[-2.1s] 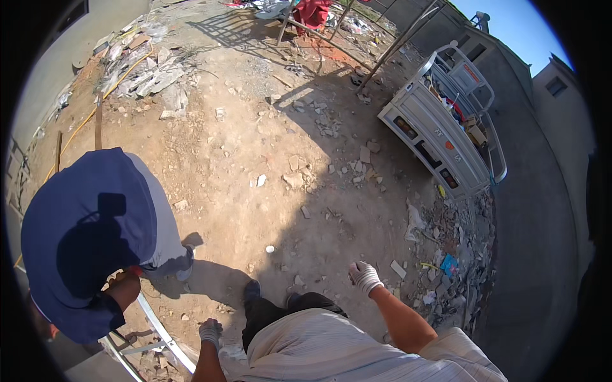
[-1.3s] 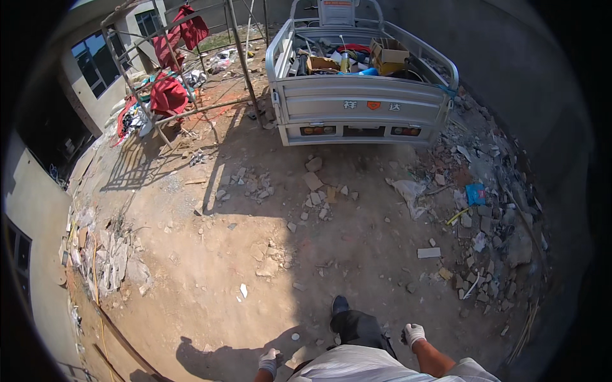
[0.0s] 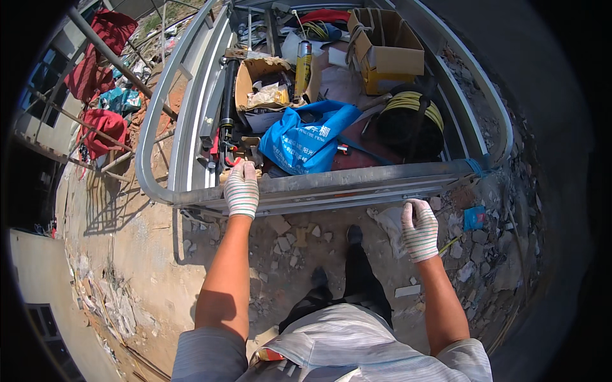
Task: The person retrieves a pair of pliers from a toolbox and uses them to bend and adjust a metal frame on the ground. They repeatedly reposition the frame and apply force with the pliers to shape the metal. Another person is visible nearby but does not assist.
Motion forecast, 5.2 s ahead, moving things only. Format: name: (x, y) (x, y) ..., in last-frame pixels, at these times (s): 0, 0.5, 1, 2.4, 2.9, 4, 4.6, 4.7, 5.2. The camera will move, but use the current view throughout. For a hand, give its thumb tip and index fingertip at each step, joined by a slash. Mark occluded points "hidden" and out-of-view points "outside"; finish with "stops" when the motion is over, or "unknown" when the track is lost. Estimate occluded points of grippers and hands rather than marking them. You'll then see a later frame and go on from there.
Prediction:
blue fabric bag with white lettering: (306, 137) (308, 125) (303, 130) (311, 136) (296, 145) stops
left hand: (253, 164)/(251, 166) (258, 174)/(257, 183) (260, 176)/(261, 182) (261, 174)/(261, 179) (267, 179)/(264, 178) (190, 296)/(196, 297) (169, 294)/(174, 295) (165, 295)/(170, 296) (142, 309)/(146, 307)
right hand: (410, 207)/(410, 204) (330, 131)/(331, 117) (313, 161)/(310, 160) (289, 161)/(290, 155) (279, 179)/(278, 164) (270, 182)/(279, 184) (291, 183)/(301, 183) (295, 178)/(312, 174) (224, 218)/(230, 215)

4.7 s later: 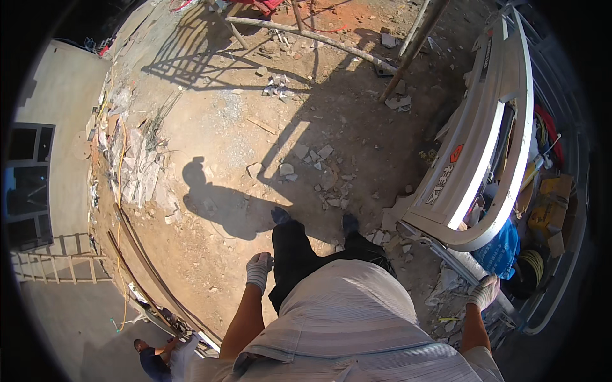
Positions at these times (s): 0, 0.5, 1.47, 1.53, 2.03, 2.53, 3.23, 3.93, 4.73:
left hand: (264, 253)/(268, 254) (203, 239)/(209, 239) (138, 158)/(142, 157) (127, 144)/(131, 144) (74, 81)/(77, 80) (63, 38)/(63, 39) unknown
right hand: (493, 276)/(495, 275) (401, 224)/(405, 224) (163, 54)/(168, 58) (146, 53)/(151, 57) (182, 47)/(180, 52) (160, 34)/(160, 36) (153, 5)/(152, 7) outside outside

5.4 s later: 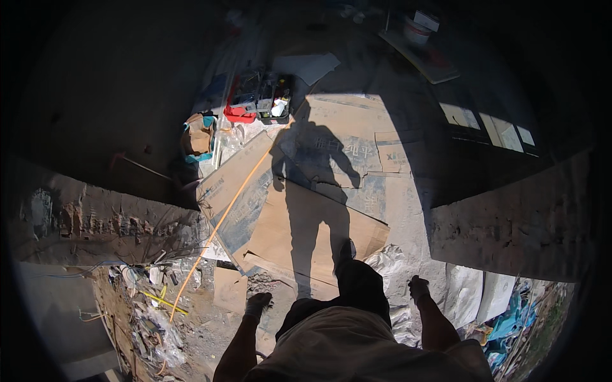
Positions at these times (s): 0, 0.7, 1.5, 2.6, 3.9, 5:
left hand: (268, 292)/(271, 297) (267, 166)/(272, 172) (275, 89)/(278, 93) (286, 122)/(289, 125) (281, 109)/(283, 113) (289, 115)/(291, 118)
right hand: (410, 277)/(407, 286) (398, 142)/(397, 147) (317, 59)/(319, 61) (269, 114)/(269, 114) (262, 117)/(263, 118) (279, 95)/(280, 95)

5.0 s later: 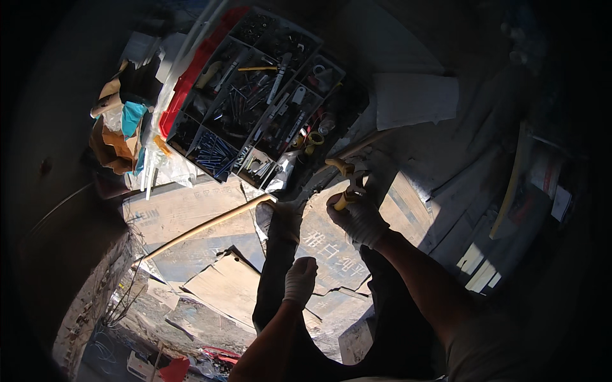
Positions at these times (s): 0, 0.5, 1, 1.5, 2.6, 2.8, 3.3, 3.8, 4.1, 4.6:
yellow-handled pliers: (338, 183) outside hidden outside (166, 374) (157, 361) (144, 354) (129, 357) (129, 355) (107, 336)
left hand: (314, 263)/(314, 262) (318, 351)/(316, 344) outside outside outside outside outside (179, 379)/(179, 378) (157, 380)/(157, 378) (151, 362)/(152, 360)
right hand: (330, 212)/(332, 206) outside outside outside (170, 371)/(165, 366) (165, 362)/(162, 356) (151, 354)/(150, 349) (132, 354)/(130, 351) (133, 354)/(133, 353) (110, 334)/(110, 333)

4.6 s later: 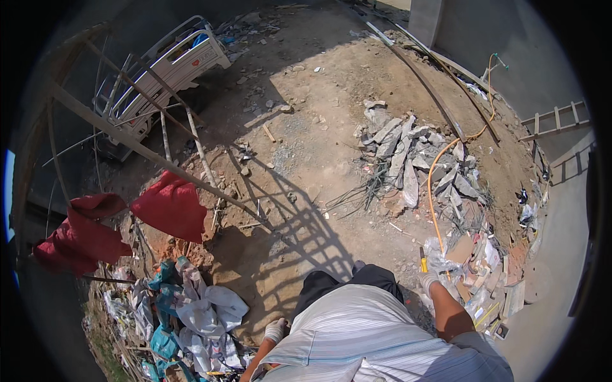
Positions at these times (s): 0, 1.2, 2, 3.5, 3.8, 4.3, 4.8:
yellow-handled pliers: (424, 262) (372, 80) (363, 57) (364, 12) (370, 14) (374, 26) (374, 32)
left hand: (283, 317)/(286, 322) (283, 103)/(284, 105) (289, 24)/(289, 26) (341, 3)/(341, 5) (354, 10)/(353, 12) (370, 27)/(368, 28) (373, 31)/(372, 33)
right hand: (418, 274)/(418, 276) (370, 86)/(372, 88) (357, 57)/(358, 59) (362, 10)/(362, 13) (369, 12)/(368, 14) (374, 25)/(372, 26) (374, 29)/(373, 30)

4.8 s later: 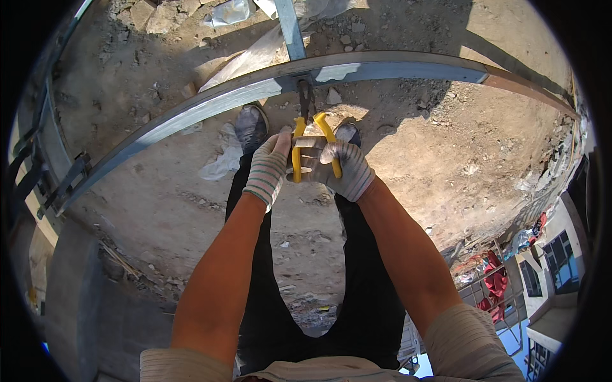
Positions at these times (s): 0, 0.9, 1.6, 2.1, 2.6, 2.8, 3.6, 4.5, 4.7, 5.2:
yellow-handled pliers: (310, 129) (312, 127) (312, 120) (320, 123) (309, 131) (308, 134) (301, 126) (306, 125) (313, 134) (333, 175)
left hand: (284, 131)/(293, 134) (290, 135)/(298, 137) (325, 117)/(319, 131) (334, 114)/(322, 129) (309, 111)/(321, 122) (310, 115)/(323, 121) (314, 109)/(314, 129) (295, 106)/(321, 121) (283, 108)/(298, 119) (281, 84)/(291, 96)
right hand: (328, 149)/(300, 141) (325, 152)/(306, 147) (330, 146)/(307, 137) (302, 148)/(308, 143) (299, 151)/(321, 134) (336, 137)/(324, 137) (287, 152)/(328, 143) (309, 156)/(306, 145) (312, 168)/(308, 157) (327, 208)/(325, 195)

